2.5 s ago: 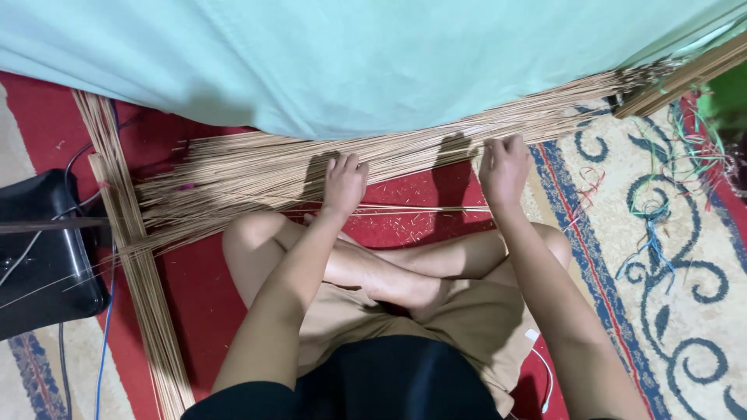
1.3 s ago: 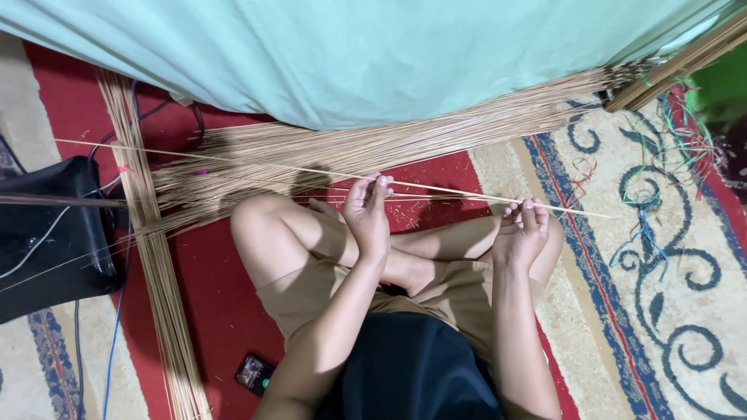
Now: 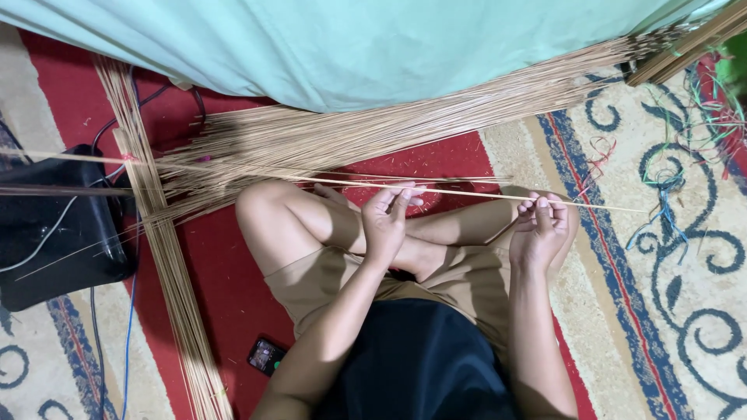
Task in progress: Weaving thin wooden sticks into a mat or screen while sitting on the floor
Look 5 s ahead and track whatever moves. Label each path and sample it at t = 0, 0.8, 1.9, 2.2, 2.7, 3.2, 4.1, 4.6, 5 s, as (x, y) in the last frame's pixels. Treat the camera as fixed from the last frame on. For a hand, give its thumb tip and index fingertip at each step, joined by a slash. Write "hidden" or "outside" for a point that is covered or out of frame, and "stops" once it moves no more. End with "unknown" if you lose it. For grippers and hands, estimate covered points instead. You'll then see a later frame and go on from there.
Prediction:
long thin wooden stick: (327, 181) (329, 195) (345, 189) (352, 185) (354, 181) (329, 181) (344, 190) (352, 195) (346, 194)
left hand: (409, 188)/(415, 184) (416, 192)/(423, 189) (416, 194)/(422, 199) (413, 193)/(419, 190) (411, 191)/(412, 190) (410, 191)/(413, 191) (408, 189)/(416, 188) (420, 198)/(429, 194) (423, 202)/(431, 199)
right hand: (544, 199)/(550, 196) (549, 198)/(555, 196) (554, 199)/(559, 198) (552, 199)/(557, 198) (548, 198)/(553, 195) (544, 199)/(549, 198) (553, 199)/(554, 196) (560, 201)/(563, 199) (563, 202)/(566, 199)

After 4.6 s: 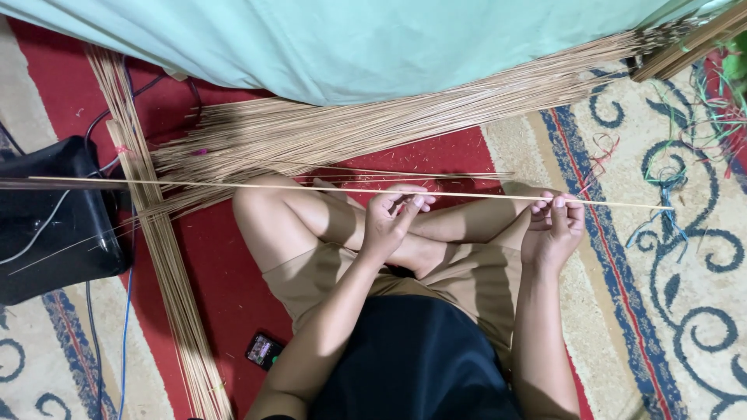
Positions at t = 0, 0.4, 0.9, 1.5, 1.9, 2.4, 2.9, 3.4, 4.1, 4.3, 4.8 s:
long thin wooden stick: (350, 190) (344, 189) (382, 200) (383, 205) (389, 207) (427, 194) (460, 207) (473, 204) (485, 200) (484, 200) (493, 199)
left hand: (421, 195)/(429, 190) (424, 199)/(432, 195) (434, 201)/(441, 207) (437, 212)/(445, 216) (439, 214)/(446, 215) (408, 196)/(413, 195) (420, 205)/(424, 205) (416, 200)/(419, 198) (398, 193)/(403, 190) (398, 193)/(402, 189) (395, 198)/(397, 189)
right hand: (562, 198)/(565, 196) (565, 199)/(568, 196) (504, 198)/(502, 194) (485, 207)/(476, 204) (495, 206)/(488, 203) (540, 204)/(531, 200) (490, 206)/(482, 203) (515, 204)/(507, 200) (567, 203)/(557, 201) (566, 203)/(556, 201) (537, 198)/(526, 195)

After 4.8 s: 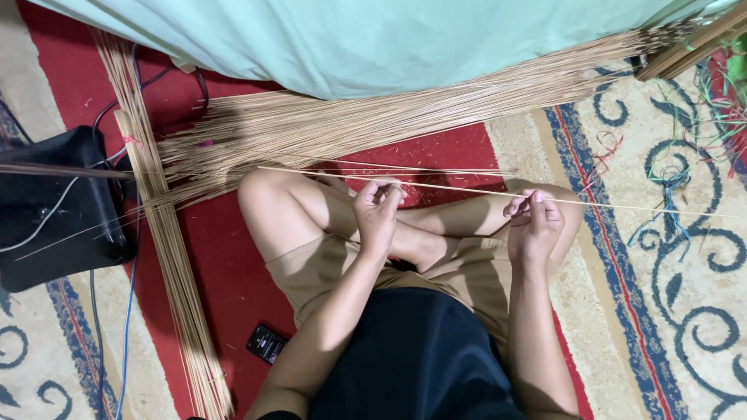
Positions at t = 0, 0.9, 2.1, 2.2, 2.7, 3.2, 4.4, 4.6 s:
long thin wooden stick: (496, 192) (499, 196) (499, 198) (499, 197) (514, 191) (511, 193) (482, 189) (475, 190)
left hand: (399, 190)/(401, 181) (401, 187)/(404, 182) (399, 186)/(401, 185) (403, 181)/(405, 184) (443, 198)/(444, 204) (333, 167)/(339, 169) (341, 173)/(353, 176) (396, 175)/(412, 184)
right hand: (540, 193)/(528, 190) (548, 195)/(536, 193) (541, 196)/(531, 196) (539, 197)/(529, 196) (462, 193)/(449, 192) (521, 190)/(509, 187) (560, 190)/(549, 185) (529, 190)/(518, 185)

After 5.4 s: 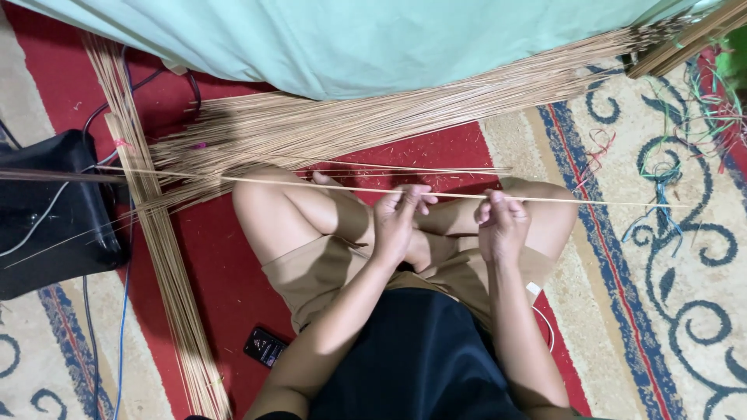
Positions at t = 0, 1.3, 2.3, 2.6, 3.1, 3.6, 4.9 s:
long thin wooden stick: (397, 192) (329, 194) (351, 188) (370, 192) (395, 190) (362, 186) (352, 187)
left hand: (417, 184)/(429, 188) (425, 189)/(436, 190) (433, 190)/(443, 193) (418, 187)/(429, 189) (418, 185)/(429, 186) (437, 190)/(448, 187) (417, 189)/(426, 193)
right hand: (496, 193)/(490, 190) (570, 193)/(558, 190) (483, 199)/(474, 197) (530, 194)/(517, 190) (496, 195)/(476, 191) (506, 194)/(488, 190) (488, 196)/(471, 194)

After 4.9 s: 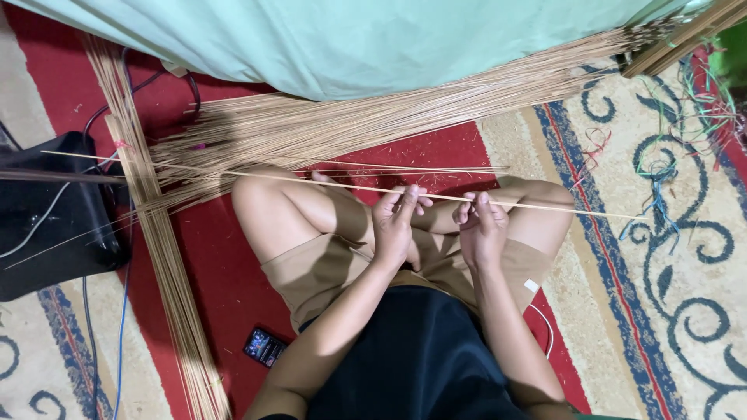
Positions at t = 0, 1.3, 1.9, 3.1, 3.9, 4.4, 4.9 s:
long thin wooden stick: (350, 187) (324, 189) (300, 187) (344, 191) (385, 195) stops
right hand: (484, 194)/(468, 193) (541, 191)/(526, 186) (547, 192)/(531, 189) (536, 197)/(524, 192) (490, 201)/(474, 195) (489, 196)/(477, 190) (537, 194)/(523, 188)

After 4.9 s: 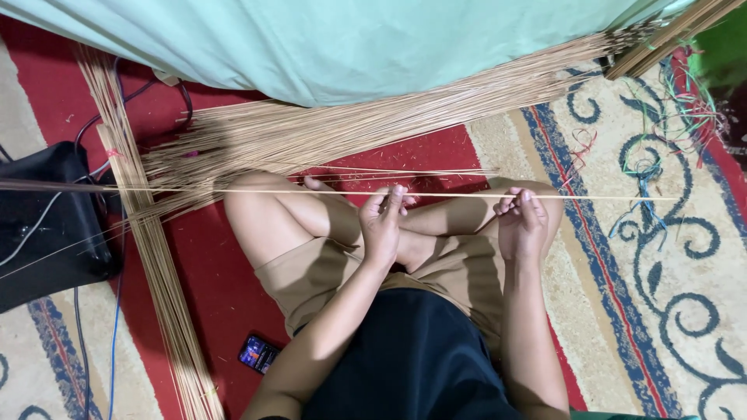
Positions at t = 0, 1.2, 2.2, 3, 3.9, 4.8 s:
long thin wooden stick: (373, 194) (370, 188) (383, 185) (381, 182) (374, 184) (357, 176)
left hand: (400, 186)/(408, 188) (402, 182)/(412, 184) (387, 177)/(396, 179) (388, 176)/(395, 177) (410, 180)/(418, 182) (420, 177)/(428, 178)
right hand: (526, 193)/(513, 187) (520, 192)/(505, 188) (537, 191)/(523, 187) (533, 188)/(519, 185) (517, 191)/(503, 188) (504, 192)/(490, 189)

